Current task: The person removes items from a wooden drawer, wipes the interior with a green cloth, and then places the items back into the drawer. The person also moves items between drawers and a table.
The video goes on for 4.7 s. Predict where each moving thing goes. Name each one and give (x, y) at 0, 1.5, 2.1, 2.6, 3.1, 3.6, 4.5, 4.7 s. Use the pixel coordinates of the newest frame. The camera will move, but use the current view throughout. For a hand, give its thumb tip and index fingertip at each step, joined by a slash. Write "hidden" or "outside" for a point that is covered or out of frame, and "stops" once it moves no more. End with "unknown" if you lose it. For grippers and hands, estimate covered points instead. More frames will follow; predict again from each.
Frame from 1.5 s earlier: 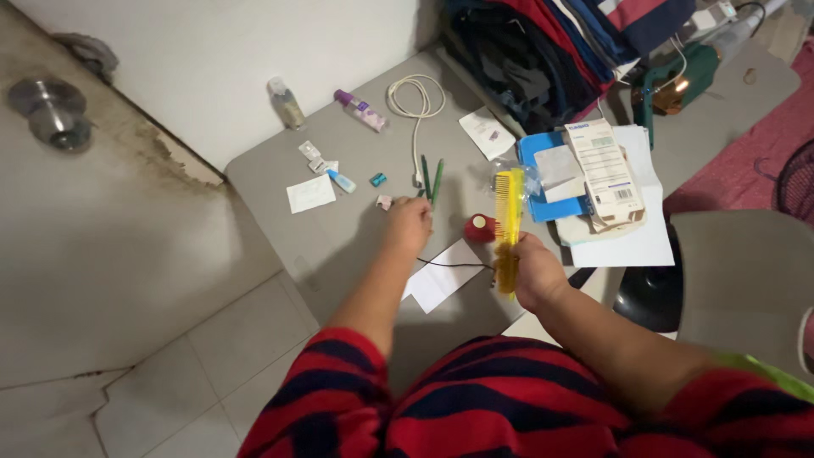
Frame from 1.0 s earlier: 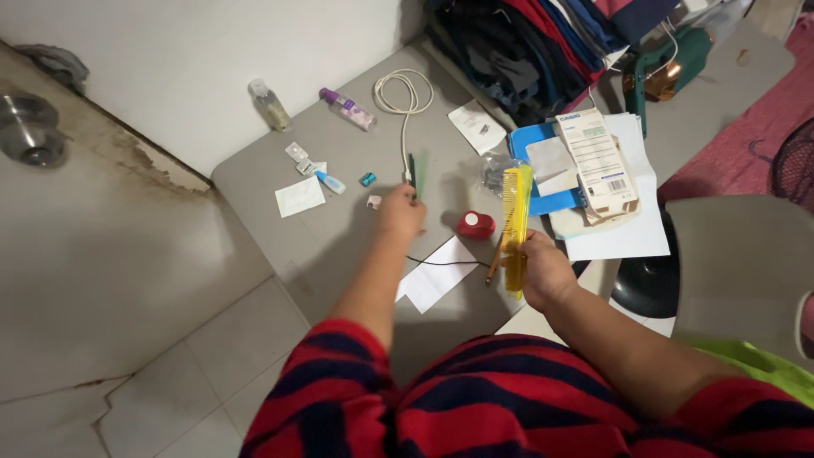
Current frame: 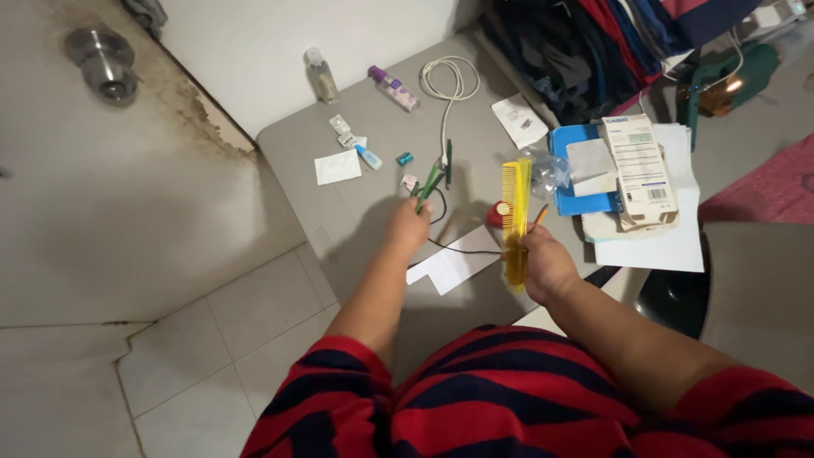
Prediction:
yellow comb: (515, 221) (493, 226) (494, 229) (497, 229) (557, 214) (586, 241) (628, 259) (636, 287)
green pencil: (427, 186) (386, 191) (367, 162) (368, 140) (427, 117) (547, 141) (575, 200) (569, 241)
small white paper card: (338, 167) (390, 205) (396, 171) (382, 135) stops
small blue and white tube: (369, 156) (369, 156) (369, 156) (351, 147) (406, 111) (413, 122) stops
clear plastic bag with dark items: (544, 173) (544, 173) (544, 173) (544, 173) (544, 173) (545, 170) (588, 236) (588, 271)
left hand: (430, 206)/(424, 206) (389, 216)/(373, 200) (383, 170)/(373, 174) (373, 158)/(347, 154) (430, 138)/(422, 123) (533, 154)/(534, 146) (580, 223)/(573, 227) (589, 268)/(576, 261)
right hand: (522, 237)/(514, 227) (502, 239)/(492, 233) (503, 243)/(493, 234) (506, 243)/(496, 234) (572, 222)/(556, 218) (591, 251)/(576, 241) (588, 258)/(592, 256) (603, 281)/(608, 275)

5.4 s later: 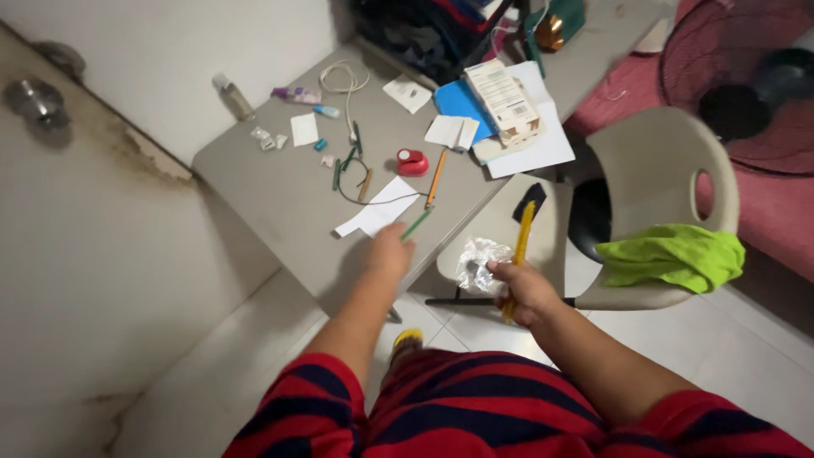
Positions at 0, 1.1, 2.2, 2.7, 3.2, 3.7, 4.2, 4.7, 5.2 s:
yellow comb: (519, 258) (462, 213) outside outside outside outside outside outside outside
green pencil: (416, 224) (365, 167) (764, 241) outside outside outside outside outside outside
clear plastic bag with dark items: (482, 266) (445, 232) (733, 346) outside outside outside outside outside outside
sheet of ID photos: (382, 209) (382, 206) (738, 283) outside outside outside outside outside outside
left hand: (414, 240)/(405, 226) (368, 191)/(370, 195) (735, 254)/(744, 235) outside outside outside outside outside outside
right hand: (493, 264)/(500, 261) (455, 228)/(463, 231) (757, 359)/(760, 353) outside outside outside outside outside outside

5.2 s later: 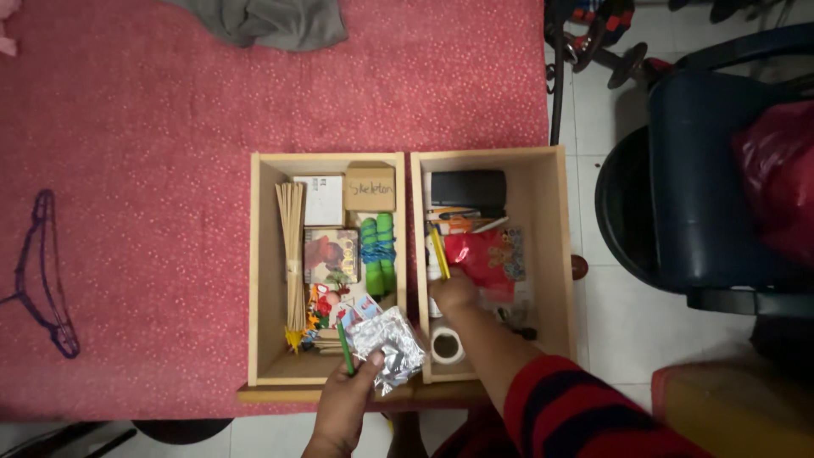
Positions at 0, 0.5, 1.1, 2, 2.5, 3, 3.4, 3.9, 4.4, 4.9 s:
yellow comb: (440, 254) (462, 261) (468, 252) (435, 245) stops
green pencil: (345, 347) (351, 338) (350, 349) (385, 334) (488, 248) (455, 222) stops
clear plastic bag with dark items: (388, 347) (391, 339) (394, 347) (416, 337) (456, 330) (438, 321) (443, 277) (340, 285) (339, 295) (328, 313)
sheet of ID photos: (361, 314) (368, 312) (360, 321) (389, 312) (416, 305) (406, 308) (364, 306) (271, 373) (276, 386) (294, 368)
white spray bottle: (434, 270) (450, 279) (500, 240) stops
left hand: (377, 360)/(383, 357) (385, 347)/(387, 348) (381, 357)/(384, 357) (413, 348)/(409, 343) (440, 335)/(439, 330) (429, 329)/(430, 322) (379, 321)/(374, 313) (280, 387)/(269, 382) (284, 404)/(278, 397) (291, 386)/(267, 372)
right hand: (435, 281)/(444, 275) (460, 295)/(462, 283) (455, 275)/(457, 276) (418, 312)/(415, 302) (499, 233)/(490, 226) (453, 269)/(444, 274) (452, 278)/(448, 273) (360, 282)/(349, 271) (360, 289)/(352, 282) (341, 314)/(331, 301)

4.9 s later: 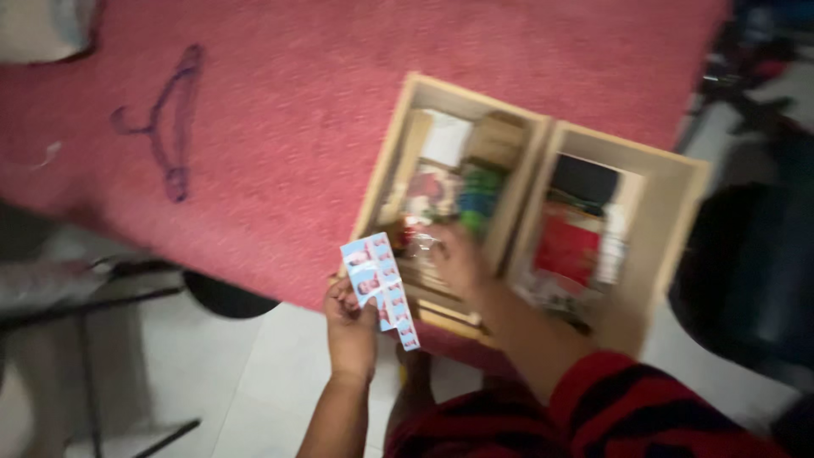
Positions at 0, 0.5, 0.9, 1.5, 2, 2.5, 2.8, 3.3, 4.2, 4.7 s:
clear plastic bag with dark items: (425, 242) (458, 254) (458, 254) (458, 254) (458, 254) (458, 254) (458, 254) (458, 254) hidden hidden
sheet of ID photos: (380, 284) (488, 264) (565, 233) (578, 228) (553, 252) (541, 248) hidden hidden hidden hidden
red pouch: (568, 246) (568, 246) (616, 230) (614, 237) (621, 242) (607, 244) (586, 237) (631, 254) hidden hidden
left hand: (374, 300)/(352, 279) (477, 279)/(478, 267) (550, 264)/(563, 238) (556, 257)/(564, 245) (538, 270)/(539, 261) (533, 276)/(531, 255) (559, 274)/(546, 238) (499, 354)/(501, 326) outside outside
right hand: (433, 247)/(426, 231) (546, 268)/(544, 260) (569, 268)/(548, 258) (586, 279)/(578, 275) (590, 281)/(583, 276) (583, 281)/(559, 254) (570, 286)/(555, 261) (538, 308)/(513, 296) outside outside

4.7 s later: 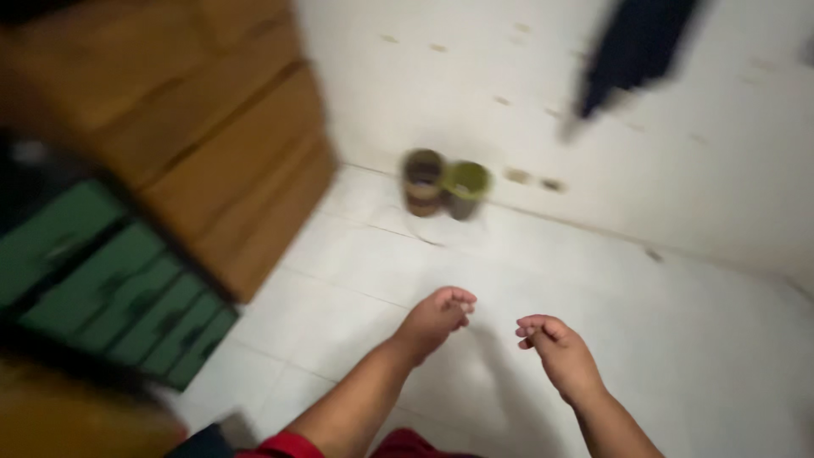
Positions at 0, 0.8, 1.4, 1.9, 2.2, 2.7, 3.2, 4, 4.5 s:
wooden drawer with toiletries: hidden outside outside outside outside outside outside outside (512, 37)
black box with gold lettering: hidden hidden hidden hidden hidden (270, 36) (262, 15) (392, 60) (480, 97)
green bottle: hidden hidden hidden hidden hidden (254, 19) outside (370, 26) (471, 50)
black roll-on deodorant: hidden hidden hidden hidden hidden hidden (310, 16) (450, 40) (546, 86)
small clear and purple packet: hidden hidden hidden hidden hidden hidden hidden (463, 77) (547, 122)
left hand: (465, 308)/(472, 301) (373, 174)/(380, 169) (288, 60)/(293, 58) (271, 65)/(275, 61) (280, 79)/(283, 74) (254, 91)/(277, 72) (254, 86)/(266, 57) (386, 141)/(416, 118) (464, 160)/(481, 140)
right hand: (529, 327)/(518, 324) (383, 184)/(373, 178) (290, 14)/(275, 28) outside/(273, 30) (304, 3)/(291, 27) (358, 50)/(345, 62) outside (471, 35)/(474, 45) (541, 123)/(545, 112)

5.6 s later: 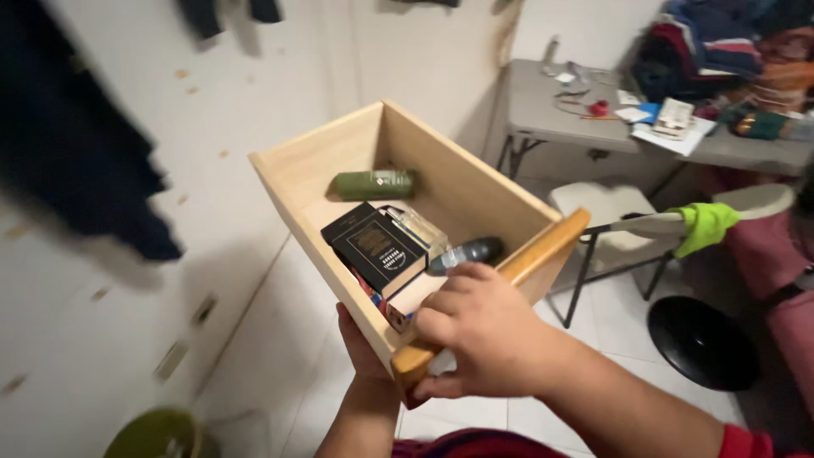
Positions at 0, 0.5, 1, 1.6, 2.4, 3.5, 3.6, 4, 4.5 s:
wooden drawer with toiletries: (407, 242) (568, 222) (611, 174) (635, 139) (653, 129) (663, 140) stops
black box with gold lettering: (374, 248) (532, 225) (581, 179) (611, 141) (626, 131) (636, 152) stops
green bottle: (374, 184) (550, 172) (597, 143) (630, 113) (656, 111) (679, 119) stops
black roll-on deodorant: (466, 256) (610, 265) (640, 216) (650, 181) (660, 170) (667, 179) (670, 179) (671, 196) (671, 196)
small clear and purple packet: hidden hidden hidden hidden hidden (645, 182) (645, 182) (645, 182) (653, 160)
left hand: (336, 301)/(381, 263) (480, 262)/(530, 255) (534, 204)/(578, 202) (562, 171)/(586, 183) (605, 148)/(594, 119) (629, 172)/(655, 153) (629, 171)/(652, 149) (631, 205)/(633, 210) (627, 188)/(631, 191)
right hand: (421, 395)/(417, 331) (564, 332)/(548, 312) (599, 241)/(591, 230) (612, 181)/(606, 172) (609, 168)/(614, 168) (678, 183)/(676, 184) (680, 183)/(675, 183) (682, 164)/(677, 168) (705, 147)/(696, 147)

